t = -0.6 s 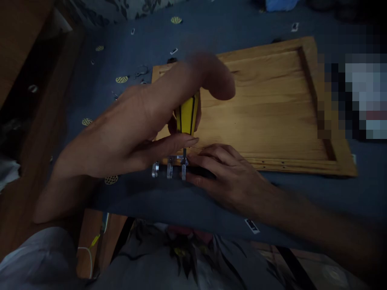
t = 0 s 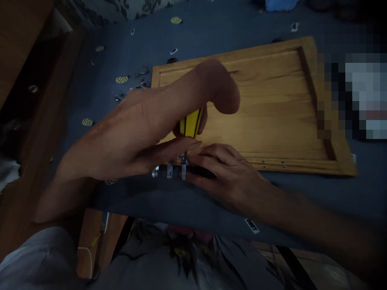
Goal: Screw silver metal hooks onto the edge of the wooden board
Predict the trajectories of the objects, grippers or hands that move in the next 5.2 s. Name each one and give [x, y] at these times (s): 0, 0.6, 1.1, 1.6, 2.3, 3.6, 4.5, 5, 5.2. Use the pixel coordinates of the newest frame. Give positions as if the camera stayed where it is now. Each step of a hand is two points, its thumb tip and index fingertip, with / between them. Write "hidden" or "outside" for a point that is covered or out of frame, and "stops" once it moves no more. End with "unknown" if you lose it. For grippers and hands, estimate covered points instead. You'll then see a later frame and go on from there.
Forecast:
left hand: [214, 132]/[238, 103] [204, 132]/[228, 105] [208, 139]/[233, 114] [204, 136]/[254, 105] unknown

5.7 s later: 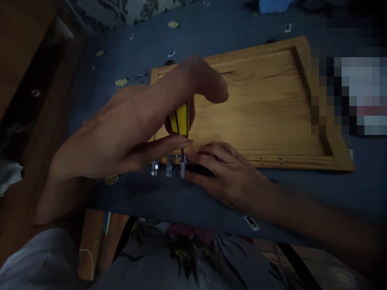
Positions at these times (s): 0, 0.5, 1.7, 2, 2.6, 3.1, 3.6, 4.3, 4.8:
yellow and black screwdriver: [180, 123] [183, 128] [166, 107] [174, 120] [180, 130] [177, 123] [181, 123] [176, 129] [174, 134]
left hand: [196, 140]/[222, 95] [207, 144]/[215, 104] unknown

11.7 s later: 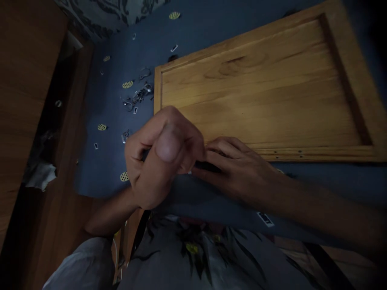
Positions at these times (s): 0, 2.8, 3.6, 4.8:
yellow and black screwdriver: hidden hidden outside [286, 166]
right hand: [201, 174]/[192, 171] [215, 171]/[190, 172] outside/[251, 278] [244, 166]/[228, 160]

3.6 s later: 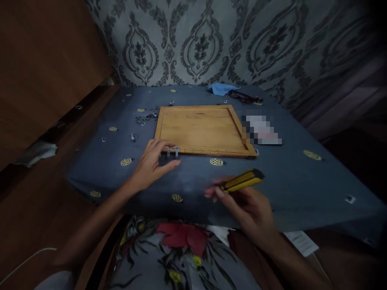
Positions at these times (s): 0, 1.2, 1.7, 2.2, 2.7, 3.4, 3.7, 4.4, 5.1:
yellow and black screwdriver: [236, 184] [224, 144] [183, 131] [189, 127] stops
silver metal hook: [134, 137] [134, 137] [134, 137] [134, 137] [135, 137] [136, 133] [158, 129] [174, 132] [192, 137]
left hand: [181, 161]/[176, 149] [183, 158]/[179, 147] [176, 148]/[174, 143] [134, 125]/[135, 129] [135, 135]/[137, 136] [136, 133]/[135, 135] [155, 128]/[154, 129] [176, 127]/[173, 128] [174, 133]/[175, 135]
right hand: [214, 189]/[209, 184] [206, 141]/[199, 139] [185, 127]/[182, 128] [191, 130]/[190, 132] [191, 131]/[192, 133] [193, 126]/[191, 127] [183, 133]/[178, 133] [175, 141]/[173, 145] [191, 141]/[195, 150]

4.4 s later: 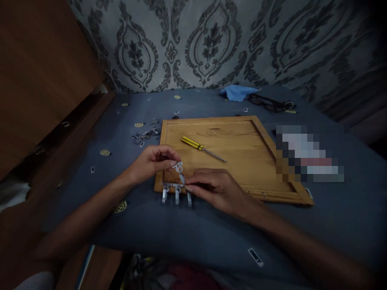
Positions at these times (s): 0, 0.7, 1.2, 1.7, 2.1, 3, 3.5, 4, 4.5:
silver metal hook: [181, 173] [211, 185] [207, 191] [204, 196] stops
left hand: [184, 166]/[178, 163] [181, 169]/[182, 169] [196, 202]/[199, 185] [199, 209]/[204, 186] [202, 210]/[205, 184] [201, 207]/[206, 184] [201, 208]/[205, 180] stops
right hand: [184, 187]/[180, 188] [211, 198]/[215, 202] unknown

